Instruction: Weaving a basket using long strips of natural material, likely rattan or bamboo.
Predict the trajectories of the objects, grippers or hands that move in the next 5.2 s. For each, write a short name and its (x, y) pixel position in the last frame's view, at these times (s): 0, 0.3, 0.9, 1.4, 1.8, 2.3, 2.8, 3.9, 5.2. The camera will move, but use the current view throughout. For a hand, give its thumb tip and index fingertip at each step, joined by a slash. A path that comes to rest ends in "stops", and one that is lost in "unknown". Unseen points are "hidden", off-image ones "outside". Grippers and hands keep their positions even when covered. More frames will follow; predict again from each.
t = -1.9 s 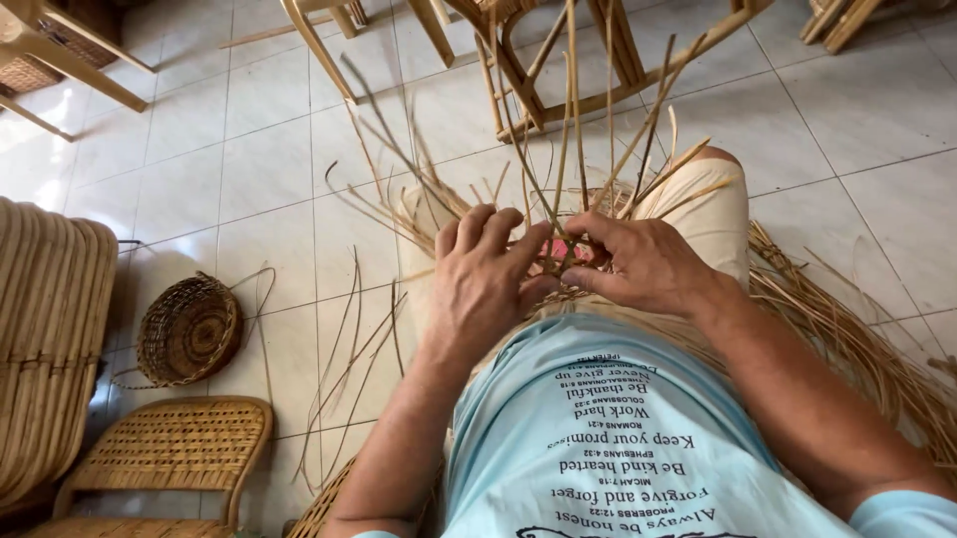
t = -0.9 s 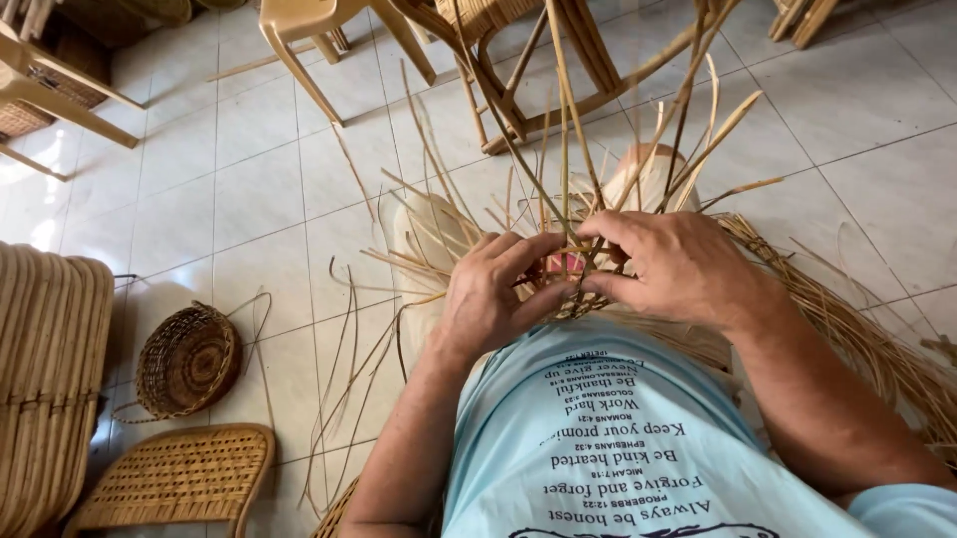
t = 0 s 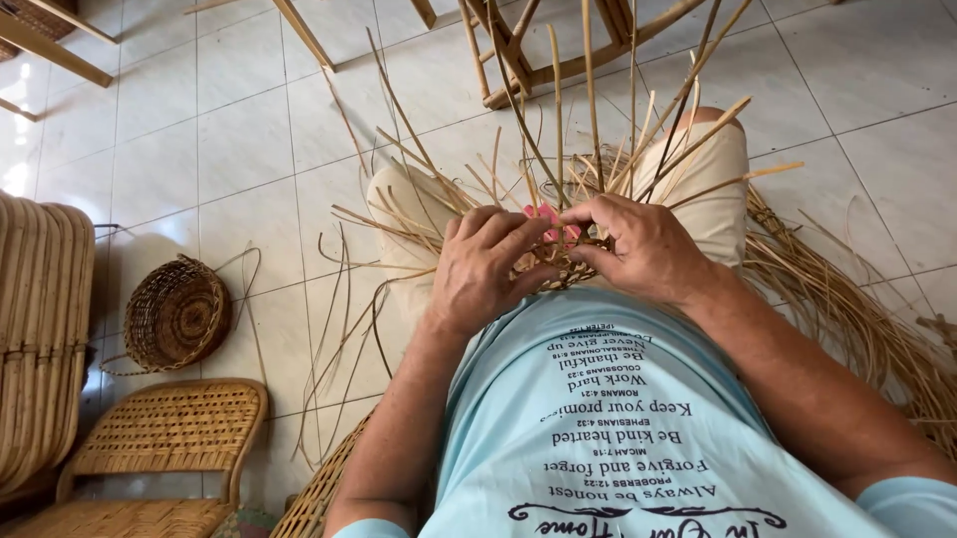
left hand: (560, 277)/(548, 221) (556, 271)/(530, 223) (525, 251)/(520, 206) (557, 212)/(562, 203) (574, 219)/(546, 153) (445, 151)/(476, 160) (515, 214)/(503, 161) (537, 240)/(533, 145) (533, 239)/(543, 226)

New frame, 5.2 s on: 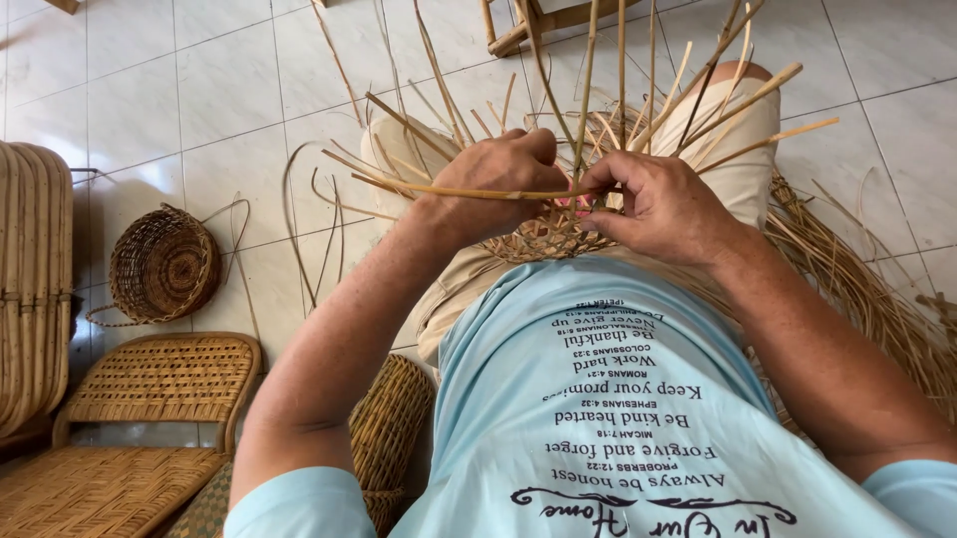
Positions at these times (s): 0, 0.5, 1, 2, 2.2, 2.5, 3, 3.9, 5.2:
left hand: (545, 205)/(557, 191) (538, 195)/(536, 179) (535, 190)/(513, 209) (547, 194)/(546, 192) (558, 193)/(546, 190) (548, 185)/(525, 188) (550, 203)/(553, 190) (570, 204)/(555, 194) (564, 206)/(568, 210)
right hand: (589, 223)/(590, 195) (582, 224)/(588, 195) (588, 219)/(594, 186) (558, 208)/(596, 194) (566, 210)/(609, 196) (567, 215)/(600, 201) (565, 218)/(603, 205) (573, 212)/(612, 207) (574, 238)/(606, 221)

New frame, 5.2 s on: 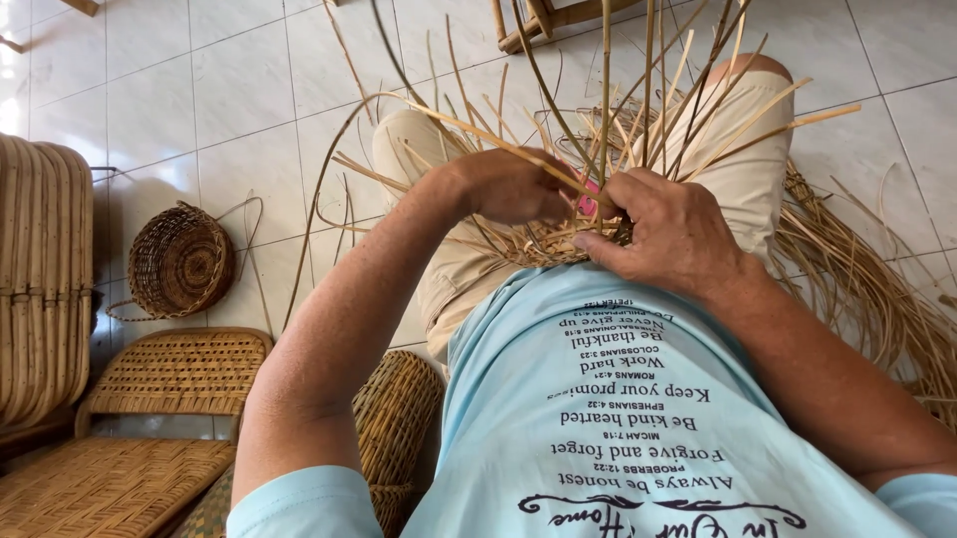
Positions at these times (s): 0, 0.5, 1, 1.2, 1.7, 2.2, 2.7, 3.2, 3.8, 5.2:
partly woven rattan basket: (565, 227) (563, 223) (563, 220) (562, 220) (582, 216) (580, 219) (579, 217) (589, 215) (594, 211) (594, 221)
left hand: (571, 202)/(575, 206) (573, 178)/(578, 171) (557, 92)/(568, 146) (535, 125)/(548, 181) (582, 284)/(576, 262) (593, 183)/(579, 116) (561, 186)/(553, 187) (573, 201)/(568, 201) (582, 218)/(589, 198) (577, 227)/(585, 202)
right hand: (580, 234)/(613, 218) (585, 209)/(608, 204) (579, 224)/(618, 207) (596, 213)/(616, 206) (598, 189)/(618, 199) (596, 206)/(608, 196) (599, 200)/(597, 177) (594, 181)/(590, 183) (620, 157)/(623, 177) (632, 224)/(619, 196)

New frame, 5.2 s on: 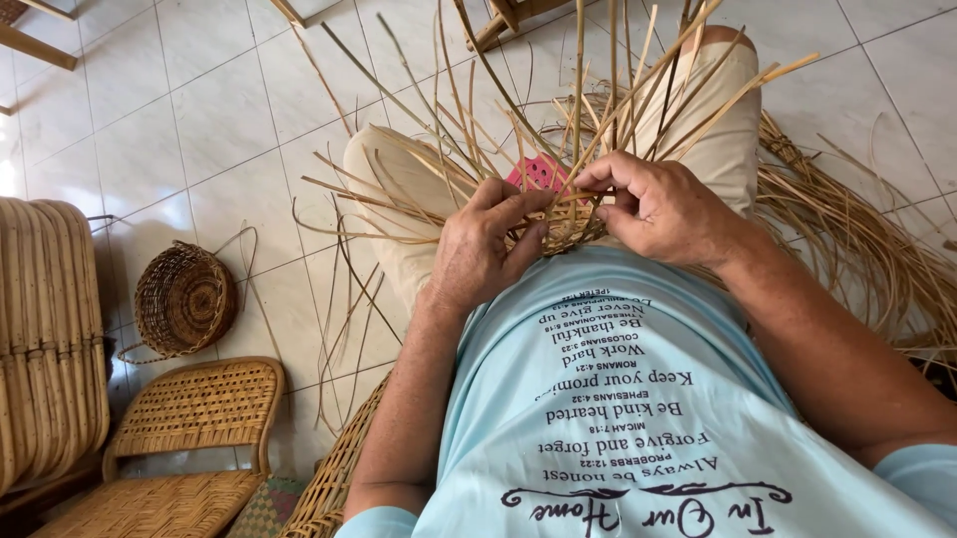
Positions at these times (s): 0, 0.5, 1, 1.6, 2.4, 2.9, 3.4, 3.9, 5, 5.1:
partly woven rattan basket: (565, 215) (558, 216) (544, 215) (546, 218) (557, 210) (567, 204) (595, 204) (588, 205) (586, 214) (583, 215)
left hand: (547, 224)/(552, 197) (513, 221)/(538, 203) (475, 133)/(433, 52) (522, 208)/(500, 172) (462, 150)/(479, 128) (269, 5)/outside (349, 28)/outside (557, 149)/(566, 121) (547, 154)/(556, 152) (527, 188)/(528, 179)
right hand: (605, 213)/(588, 187) (596, 224)/(583, 190) (572, 233)/(560, 191) (568, 220)/(562, 183) (594, 197)/(581, 190) (610, 170)/(604, 165) (652, 149)/(645, 155) (630, 174)/(613, 158) (614, 207)/(600, 176) (618, 205)/(602, 173)

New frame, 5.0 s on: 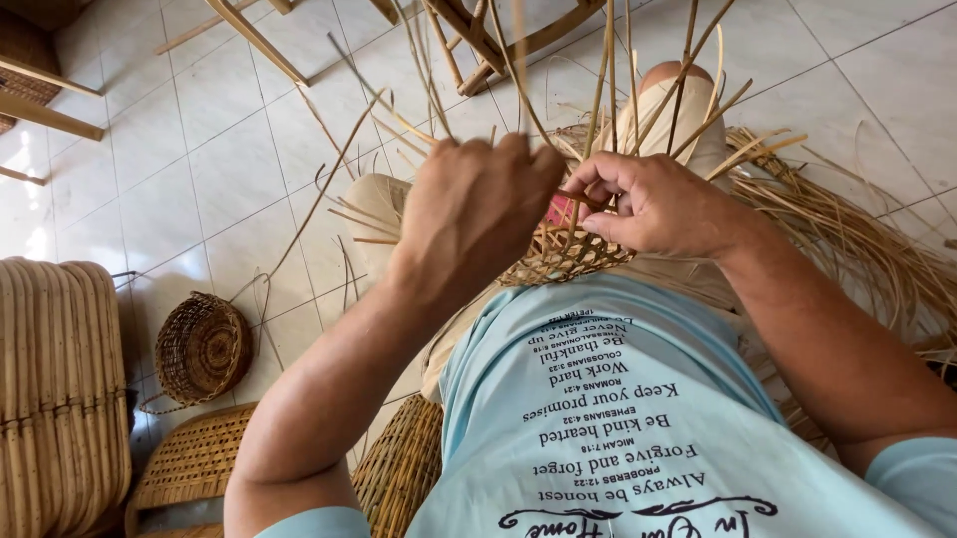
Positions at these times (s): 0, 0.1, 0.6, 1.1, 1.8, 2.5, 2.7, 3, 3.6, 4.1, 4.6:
partly woven rattan basket: (562, 241) (562, 242) (553, 246) (552, 242) (552, 244) (545, 245) (545, 227) (540, 236) (549, 242) stops
left hand: (519, 189)/(528, 187) (503, 221)/(504, 213) (539, 198)/(548, 178) (158, 301)/(159, 288) (547, 245)/(542, 220) (531, 251)/(524, 233) (510, 269)/(514, 260) (537, 280)/(498, 210) (551, 271)/(518, 213) (553, 253)/(526, 219) (551, 262)/(519, 232)
right hand: (590, 233)/(574, 205) (592, 231)/(576, 202) (581, 231)/(570, 210) (605, 231)/(576, 209) (580, 255)/(568, 216) (570, 251)/(560, 221) (589, 229)/(576, 183) (581, 235)/(561, 189) (581, 232)/(567, 200) (581, 235)/(570, 205) (585, 239)/(577, 213)

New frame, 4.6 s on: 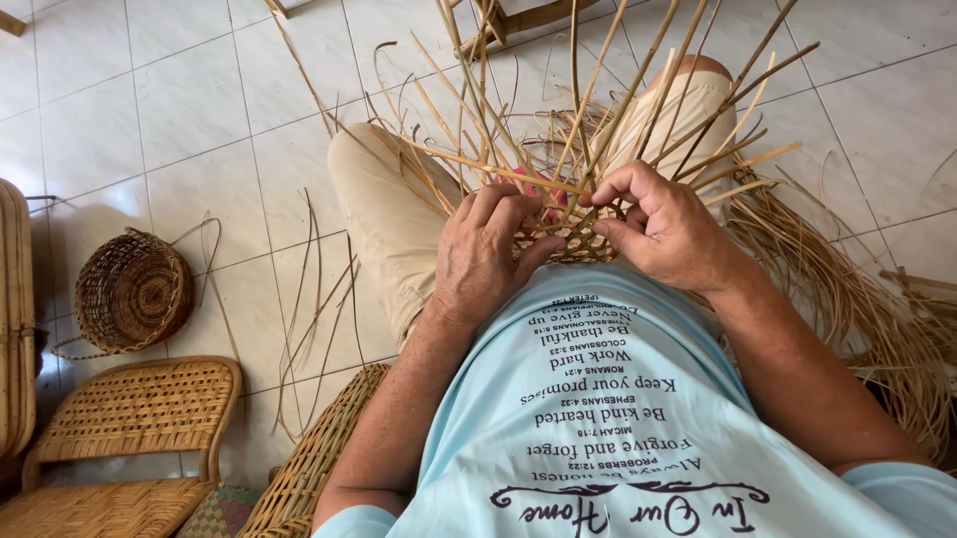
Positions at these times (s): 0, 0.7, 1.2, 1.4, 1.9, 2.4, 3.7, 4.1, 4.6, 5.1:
partly woven rattan basket: (571, 223) (562, 225) (588, 217) (588, 218) (566, 209) (558, 199) (563, 213) (558, 212) (583, 211) (576, 214)
left hand: (563, 241)/(535, 205) (561, 241)/(543, 207) (576, 221)/(564, 178) (572, 217)/(547, 154) (507, 132)/(501, 75) unknown
right hand: (600, 222)/(596, 194) (587, 229)/(587, 203) (623, 212)/(607, 175) (606, 213)/(603, 167) (587, 214)/(592, 165) (609, 219)/(609, 172) (598, 230)/(598, 191) (598, 219)/(596, 190) (598, 212)/(598, 192) (587, 182)/(590, 179)

